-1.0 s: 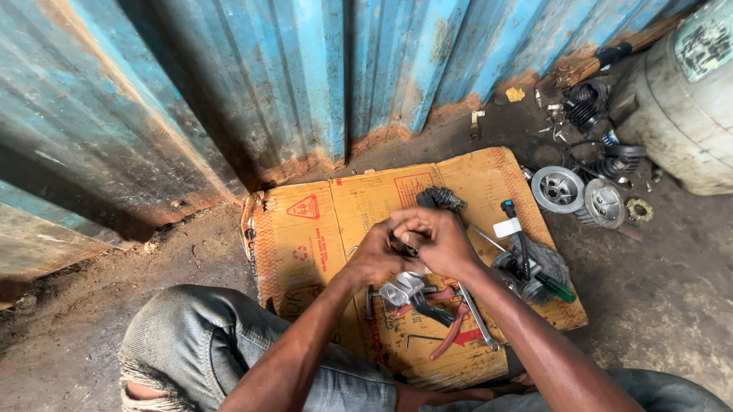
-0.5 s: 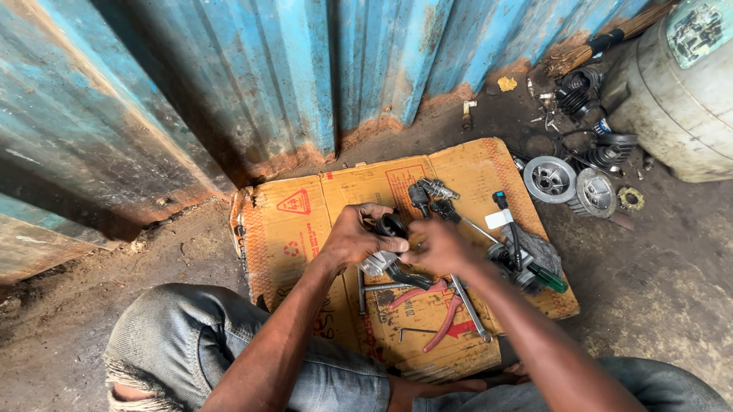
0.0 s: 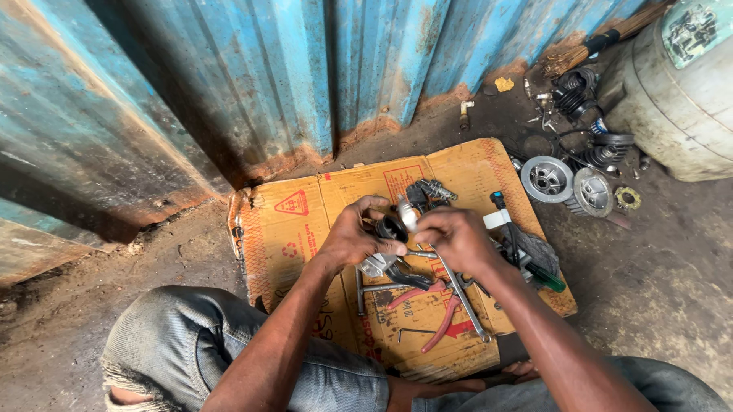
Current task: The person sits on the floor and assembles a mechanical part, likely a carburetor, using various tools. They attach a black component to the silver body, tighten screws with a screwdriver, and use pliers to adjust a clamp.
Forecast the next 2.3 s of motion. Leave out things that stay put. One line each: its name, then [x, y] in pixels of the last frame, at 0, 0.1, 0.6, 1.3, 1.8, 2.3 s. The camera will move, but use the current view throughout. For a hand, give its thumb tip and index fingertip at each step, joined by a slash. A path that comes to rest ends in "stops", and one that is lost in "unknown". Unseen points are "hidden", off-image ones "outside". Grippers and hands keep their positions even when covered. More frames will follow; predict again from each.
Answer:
silver intake manifold with black rubber boot: [383, 255] [382, 255] [381, 254] [381, 252] [393, 257] [399, 265]
metal ring clamp: [408, 214] [394, 220] [393, 224] [392, 225] [400, 230] [405, 239]
left hand: [403, 255]/[390, 206] [403, 252]/[391, 203] [402, 250]/[399, 213] [395, 224]/[389, 212] [387, 218]/[391, 211] [394, 222]/[404, 223]
right hand: [421, 233]/[413, 231] [431, 243]/[409, 241] [409, 248]/[401, 236] [401, 241]/[407, 221] [411, 229]/[408, 234] [420, 246]/[410, 236]

